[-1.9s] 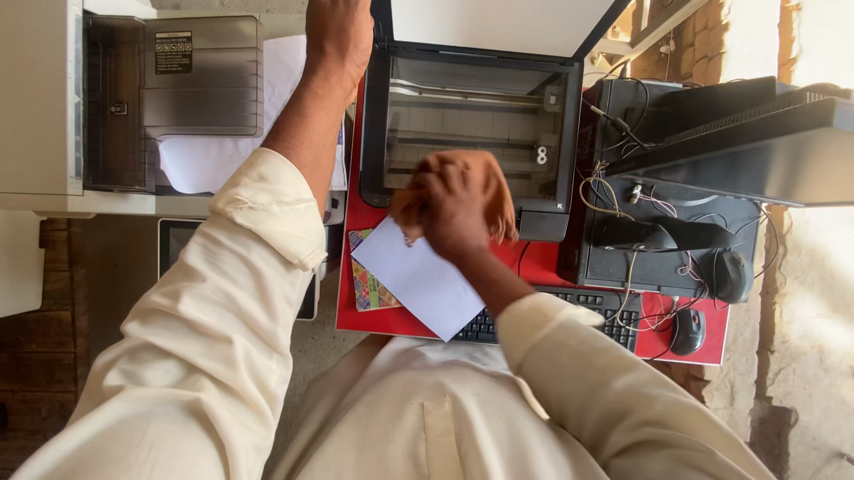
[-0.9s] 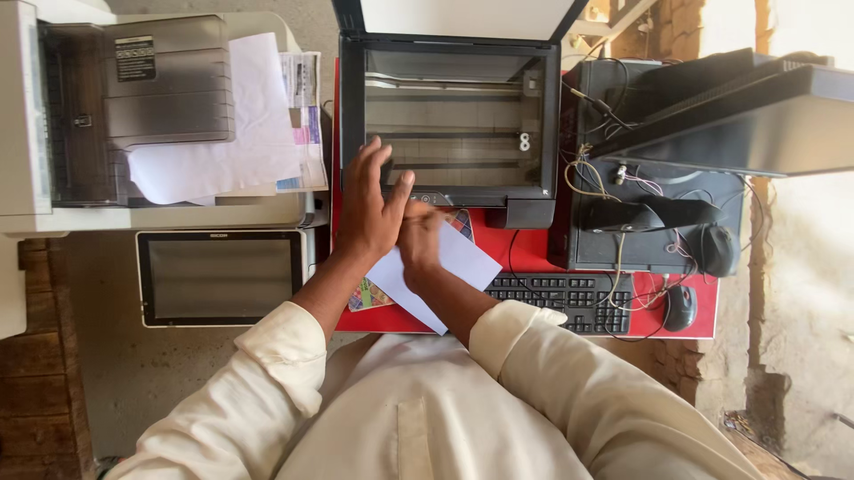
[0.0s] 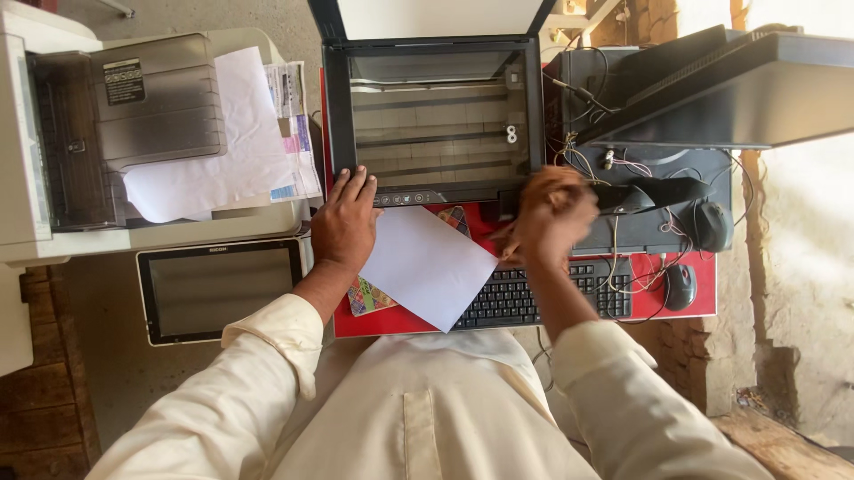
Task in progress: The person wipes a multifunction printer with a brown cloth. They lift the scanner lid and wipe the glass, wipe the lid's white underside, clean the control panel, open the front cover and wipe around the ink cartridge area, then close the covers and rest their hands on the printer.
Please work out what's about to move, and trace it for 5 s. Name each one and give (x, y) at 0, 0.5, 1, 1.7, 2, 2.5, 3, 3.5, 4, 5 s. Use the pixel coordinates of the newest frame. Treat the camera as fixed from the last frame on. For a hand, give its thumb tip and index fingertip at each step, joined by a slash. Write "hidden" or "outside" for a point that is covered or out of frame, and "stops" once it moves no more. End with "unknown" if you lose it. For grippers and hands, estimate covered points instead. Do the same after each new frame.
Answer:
brown cloth: (547, 203) (522, 214) (527, 122) (374, 97) (371, 101) (344, 93) (369, 130) (474, 117) (368, 128) (389, 176)
left hand: (378, 212)/(370, 177) (376, 212)/(368, 178) (376, 212)/(368, 177) (381, 215)/(331, 150) (378, 215)/(311, 157) (379, 212)/(296, 170) (352, 208)/(316, 164) (371, 216)/(321, 168) (369, 217)/(336, 187) (348, 215)/(343, 205)
right hand: (546, 206)/(570, 191) (523, 216)/(542, 204) (497, 139)/(521, 104) (314, 111)/(314, 63) (324, 142)/(315, 98) (322, 112)/(308, 73) (356, 162)/(332, 122) (475, 92)/(499, 49) (343, 126)/(330, 83) (395, 222)/(365, 193)

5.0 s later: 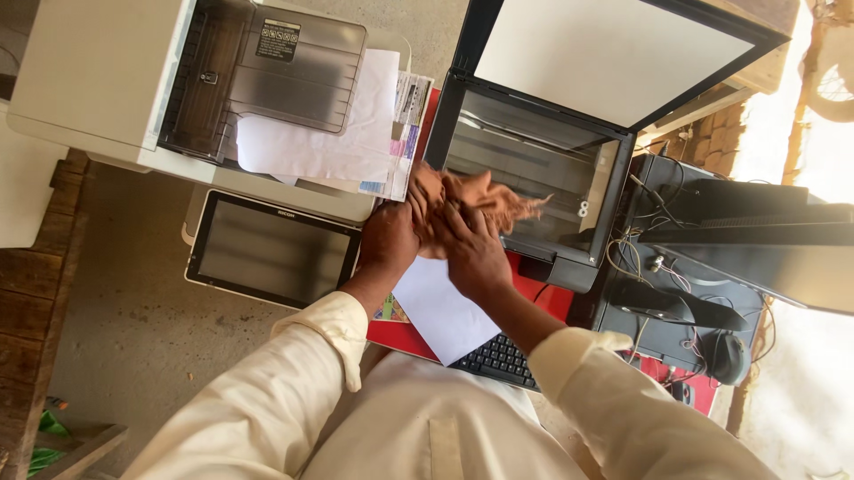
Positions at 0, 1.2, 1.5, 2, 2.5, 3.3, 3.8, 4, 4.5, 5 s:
brown cloth: (467, 204) (481, 258) (497, 261) (468, 263) (537, 295) (586, 262) (626, 193) (609, 178) (604, 177) (484, 161)
white sheet of paper: (447, 301) (447, 301) (447, 301) (431, 288) (436, 285) (437, 296) stops
left hand: (411, 222)/(411, 211) (474, 272)/(479, 258) (481, 285)/(487, 259) (454, 304)/(466, 273) (438, 321)/(441, 281) (503, 273)/(524, 235) (536, 237)/(532, 183) (537, 236)/(532, 183) (541, 238)/(507, 166) (479, 224)/(420, 153)
right hand: (454, 248)/(437, 210) (487, 283)/(503, 260) (489, 277)/(507, 261) (485, 279)/(478, 269) (541, 289)/(554, 290) (553, 262)/(580, 235) (586, 183)/(625, 145) (561, 171)/(579, 126) (563, 147)/(603, 121) (434, 193)/(431, 145)

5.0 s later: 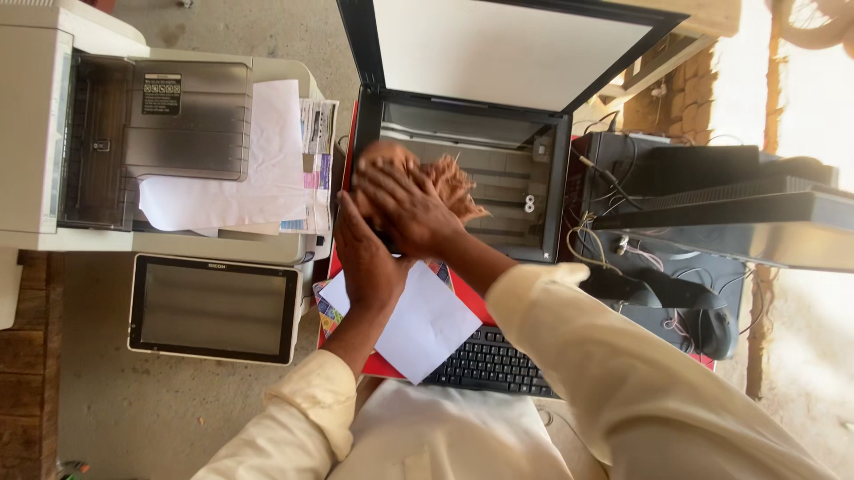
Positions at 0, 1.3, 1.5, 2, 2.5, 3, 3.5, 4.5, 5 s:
brown cloth: (416, 183) (527, 237) (537, 184) (389, 148) (413, 191) (513, 177) (433, 163) (529, 252) (516, 265)
left hand: (423, 248)/(343, 191) (410, 261)/(368, 206) (404, 264)/(368, 206) (399, 260)/(362, 209) (377, 242)/(350, 197) (370, 237)/(363, 201) (394, 262)/(362, 205) (396, 265)/(366, 203) (399, 269)/(370, 204)
right hand: (372, 225)/(359, 178) (500, 241)/(530, 205) (508, 175)/(547, 140) (343, 154)/(366, 105) (385, 221)/(374, 178) (486, 155)/(519, 126) (415, 161)/(423, 117) (503, 248)/(527, 214) (491, 283)/(500, 233)

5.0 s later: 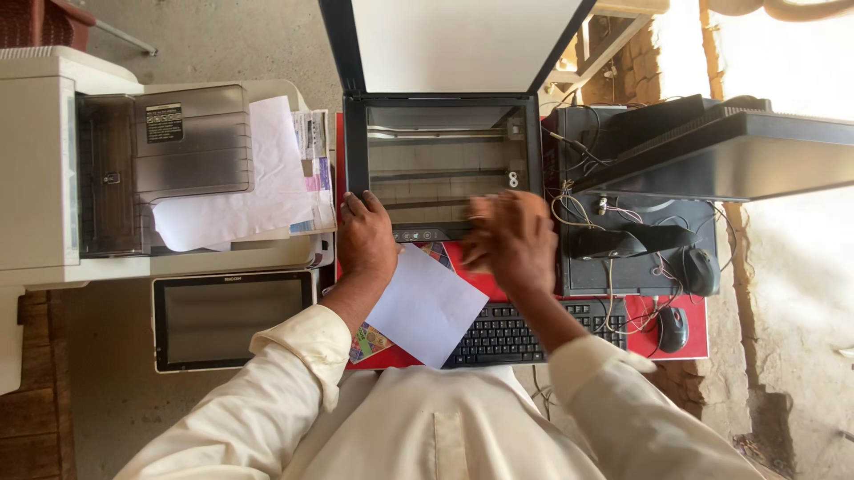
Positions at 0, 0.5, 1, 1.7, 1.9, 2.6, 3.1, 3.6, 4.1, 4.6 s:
brown cloth: (504, 227) (410, 218) (471, 139) (455, 141) (388, 171) (492, 297) (554, 36) (348, 47) (389, 88) (522, 91)
black scanner lid with white underside: (456, 43) (456, 43) (456, 43) (456, 43) (456, 43) (445, 70) (443, 66) (458, 40) (468, 39) (468, 34)
left hand: (400, 250)/(364, 194) (371, 220)/(360, 185) (395, 244)/(358, 183) (394, 246)/(362, 188) (383, 238)/(351, 183) (444, 113)/(412, 36) outside/(440, 9) outside outside outside
right hand: (485, 247)/(485, 201) (397, 236)/(381, 205) (441, 136)/(451, 102) (434, 128)/(443, 96) (371, 184)/(369, 141) (503, 274)/(498, 240) (572, 43)/(623, 29) (352, 94)/(322, 40) (391, 115)/(354, 73) (512, 92)/(512, 85)

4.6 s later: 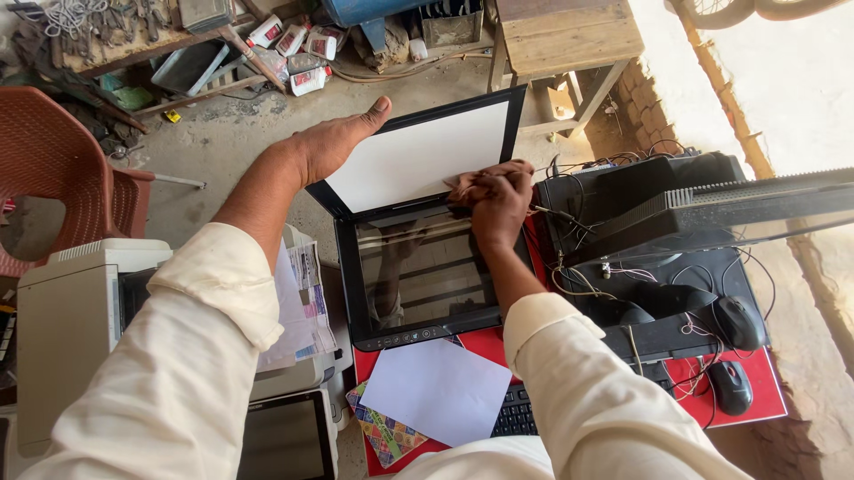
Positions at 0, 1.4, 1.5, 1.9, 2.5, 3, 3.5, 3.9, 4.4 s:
brown cloth: (488, 184) (505, 133) (488, 145) (374, 212) (403, 204) (427, 293) (564, 438) (511, 368) (467, 192)
black scanner lid with white underside: (420, 155) (418, 156) (415, 158) (416, 154) (409, 153) (407, 160) (422, 265) stops
left hand: (385, 105)/(376, 117) (379, 104)/(380, 107) (379, 105)/(379, 105) (378, 111)/(379, 106) (373, 114)/(378, 104) (383, 132)/(376, 122) (415, 322)/(403, 293) (408, 336)/(391, 308) (403, 328)/(386, 299)
right hand: (480, 186)/(476, 182) (485, 134)/(497, 116) (468, 145)/(477, 123) (400, 200)/(402, 181) (389, 208)/(404, 180) (438, 274)/(431, 255) (591, 411)/(566, 389) (520, 352)/(522, 330) (443, 222)/(441, 187)

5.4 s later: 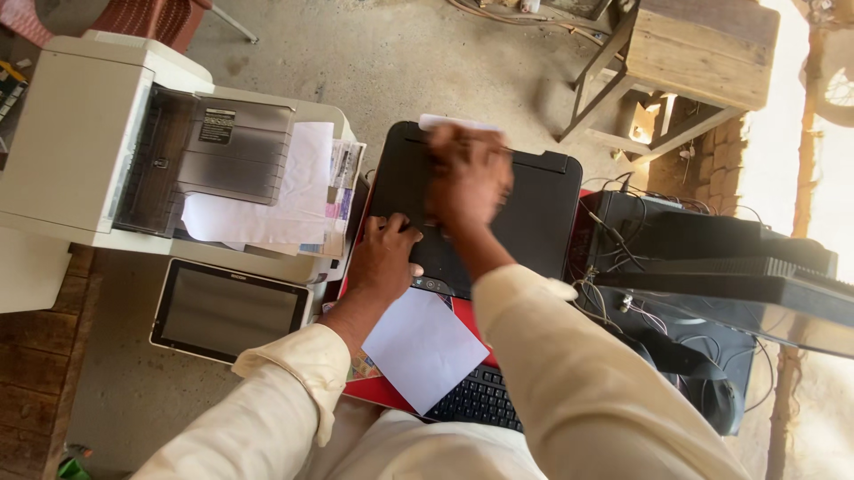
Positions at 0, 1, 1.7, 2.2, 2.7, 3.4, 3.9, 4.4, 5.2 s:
brown cloth: (464, 160) (531, 289) (476, 280) (540, 323) (510, 321) (490, 308) (557, 348) (422, 291) (464, 305)
left hand: (420, 273)/(419, 236) (416, 268)/(414, 235) (396, 252)/(422, 238) (398, 255)/(420, 241) (393, 253)/(420, 241) (383, 249)/(413, 234) (393, 246)/(419, 233) stops
right hand: (448, 176)/(452, 141) (503, 288)/(514, 257) (456, 287)/(461, 270) (514, 325)/(524, 293) (491, 343)/(502, 311) (460, 338)/(474, 308) (554, 346)/(563, 329) (452, 299)/(479, 266) (478, 306)/(496, 296)

